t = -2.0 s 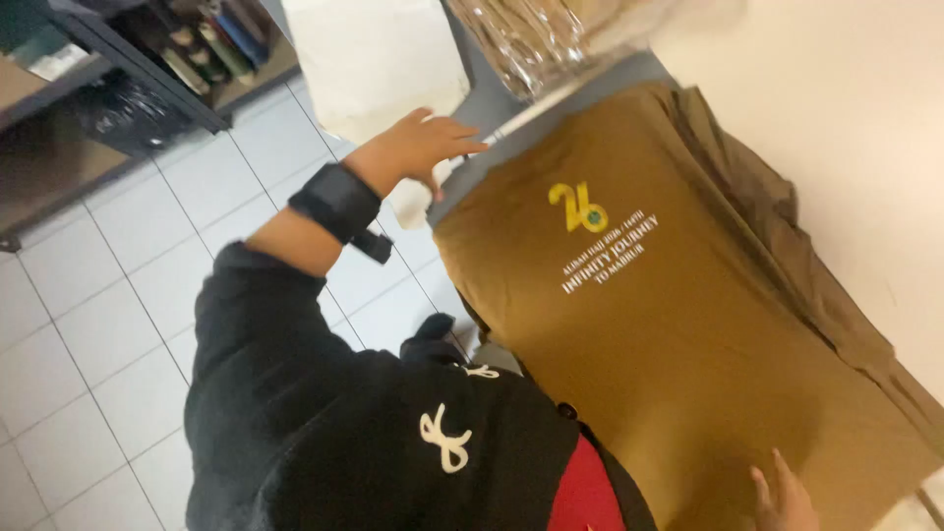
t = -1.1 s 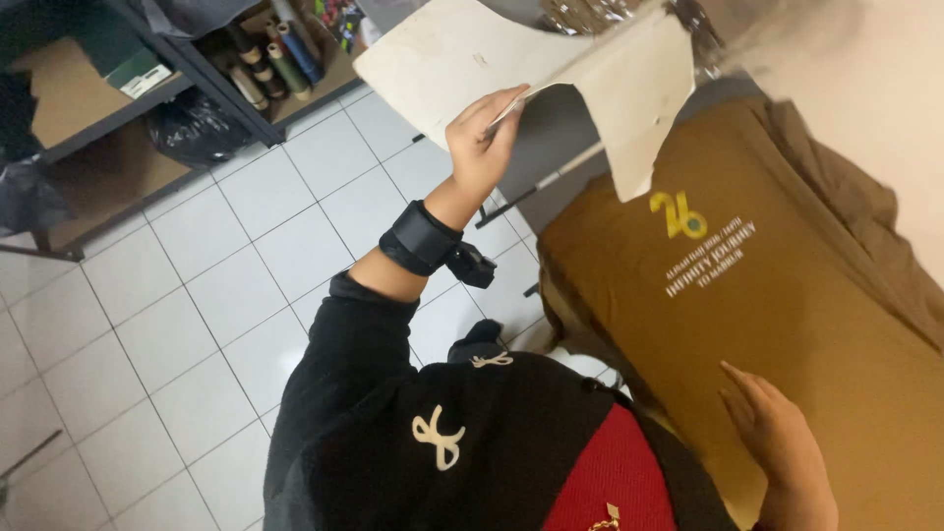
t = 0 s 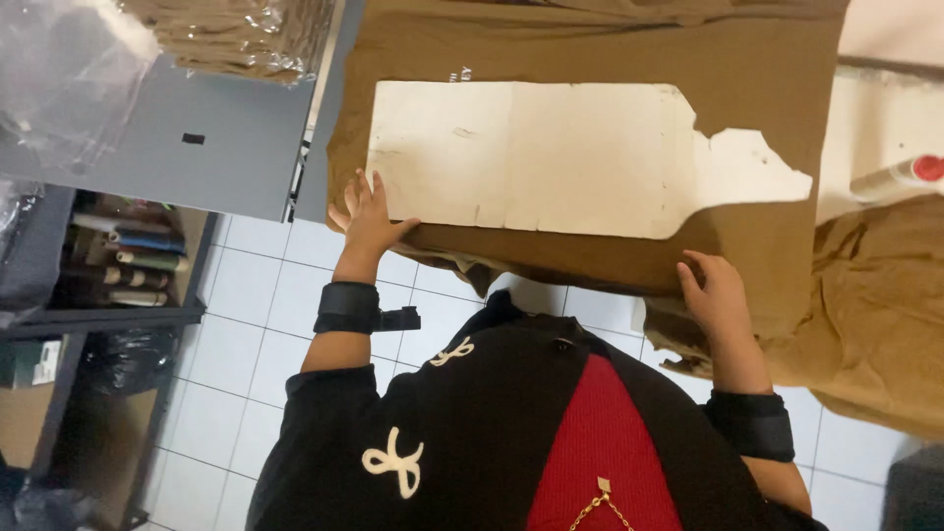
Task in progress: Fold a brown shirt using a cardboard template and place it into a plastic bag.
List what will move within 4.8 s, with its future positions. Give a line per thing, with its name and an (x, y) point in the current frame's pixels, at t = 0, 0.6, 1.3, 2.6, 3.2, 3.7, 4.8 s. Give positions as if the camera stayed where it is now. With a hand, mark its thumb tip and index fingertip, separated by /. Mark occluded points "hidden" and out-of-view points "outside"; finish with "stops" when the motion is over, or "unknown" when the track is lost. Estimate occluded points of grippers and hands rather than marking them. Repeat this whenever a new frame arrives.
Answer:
brown long-sleeved printed shirt: (605, 155) (605, 155) (605, 155) (605, 155) (605, 155) (624, 242) (652, 141)
white cardboard folding template: (561, 159) (600, 140) (580, 116) (594, 142) stops
left hand: (418, 224)/(375, 173) (428, 166)/(414, 154) (419, 174)/(400, 147) (401, 171)/(396, 148) (390, 207)/(343, 204) (412, 264)/(384, 252) (413, 23)/(418, 10)
right hand: (680, 267)/(688, 252) (691, 249)/(703, 217) (686, 242)/(690, 209) (682, 238)/(691, 207) (766, 291)/(818, 271) (785, 338)/(784, 333) unknown

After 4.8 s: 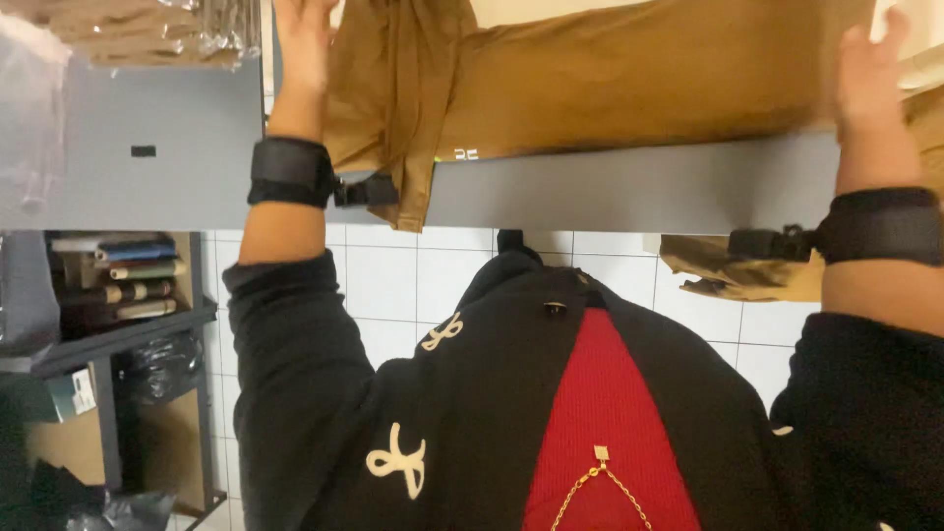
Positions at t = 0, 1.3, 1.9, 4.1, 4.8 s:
brown long-sleeved printed shirt: (605, 81) (576, 46) (583, 73) (630, 105) (571, 65)
left hand: (315, 2)/outside (361, 101)/(354, 71) (357, 126)/(347, 117) (364, 143)/(349, 127) (458, 124)/(433, 60)

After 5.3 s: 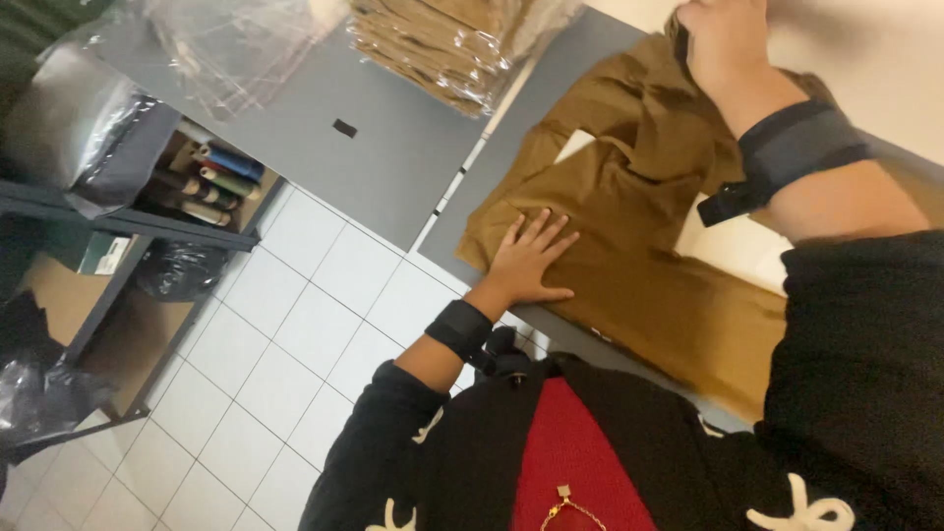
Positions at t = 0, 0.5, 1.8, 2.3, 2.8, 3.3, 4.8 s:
brown long-sleeved printed shirt: (679, 273) (745, 307) (745, 318) (719, 307) (718, 271) (747, 259) (721, 286)
left hand: (571, 297)/(576, 233) (592, 298)/(594, 241) (567, 310)/(559, 255) (548, 296)/(529, 253) (510, 280)/(504, 240) (706, 89)/(706, 83) (528, 298)/(528, 271)
right hand: (701, 34)/(691, 31) outside outside (842, 438)/(855, 415) (885, 438)/(885, 411) outside (849, 406)/(892, 400)

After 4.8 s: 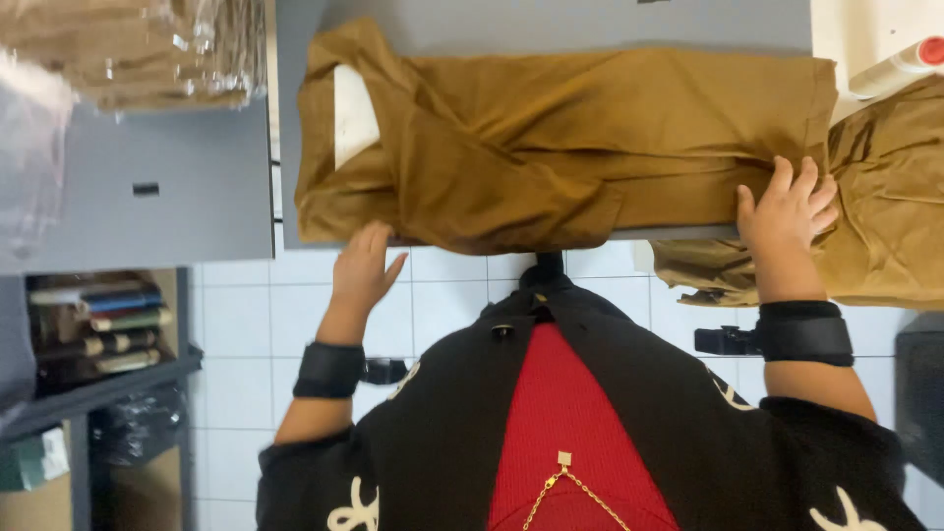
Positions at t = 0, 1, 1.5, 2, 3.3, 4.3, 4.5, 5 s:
brown long-sleeved printed shirt: (568, 148) (520, 152) (542, 144) (532, 149) (541, 164) (565, 148) (552, 160) (553, 168)
left hand: (405, 255)/(389, 231) (386, 204)/(362, 144) (418, 173)/(421, 127) (393, 188)/(400, 166) (340, 176)/(334, 161) (389, 208)/(353, 166) (391, 214)/(358, 174) (397, 229)/(360, 190)
right hand: (741, 193)/(771, 167) (555, 349)/(578, 338) (508, 427)/(508, 417) (466, 314)/(454, 321) (693, 153)/(703, 125) (817, 97)/(834, 100) (816, 84)/(832, 94) (772, 114)/(805, 81)

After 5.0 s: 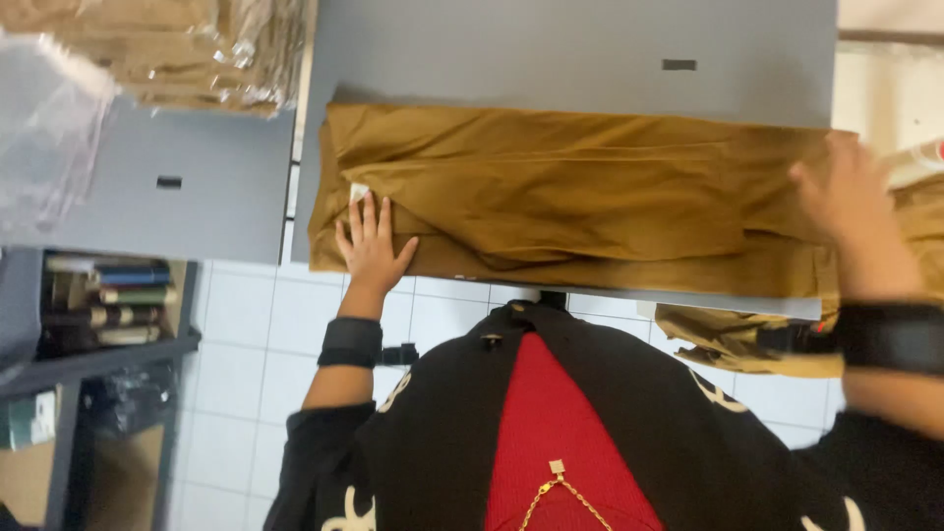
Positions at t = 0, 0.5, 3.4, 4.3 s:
brown long-sleeved printed shirt: (575, 199) (568, 173) (568, 222) (538, 229)
white cardboard folding template: (358, 192) (332, 192) (134, 215) (134, 215)
left hand: (415, 240)/(384, 198) (349, 178)/(338, 174) (257, 243)/(247, 212) (457, 287)/(436, 222)
right hand: (798, 173)/(834, 145) (703, 241)/(713, 207) (768, 318)/(791, 313) (762, 240)/(776, 249)

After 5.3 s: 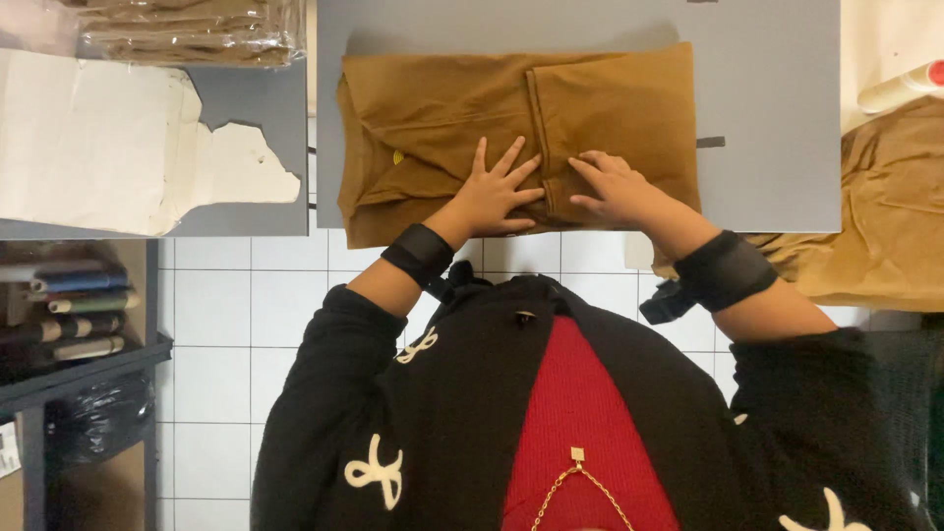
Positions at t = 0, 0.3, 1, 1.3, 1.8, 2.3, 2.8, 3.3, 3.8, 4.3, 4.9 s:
brown long-sleeved printed shirt: (519, 140) (517, 138) (490, 133) (492, 132) (510, 128) (619, 92) (544, 105) (541, 100) (548, 119) (549, 88) (579, 104)
left hand: (533, 225)/(539, 192) (527, 224)/(534, 190) (509, 56)/(514, 47) (496, 80)/(501, 51) (548, 143)/(544, 100) (439, 177)/(442, 138) (452, 189)/(454, 157) (450, 188)/(451, 155) (451, 187)/(452, 155) (423, 146)/(423, 125) (424, 135)/(419, 121)
right hand: (575, 202)/(574, 159) (639, 191)/(660, 148) (616, 210)/(655, 156) (621, 205)/(646, 155) (666, 125)/(687, 114) (788, 28)/(789, 12) (492, 149)/(490, 109) (493, 208)/(484, 175) (484, 232)/(469, 185) (530, 129)/(525, 128) (706, 57)/(705, 63)

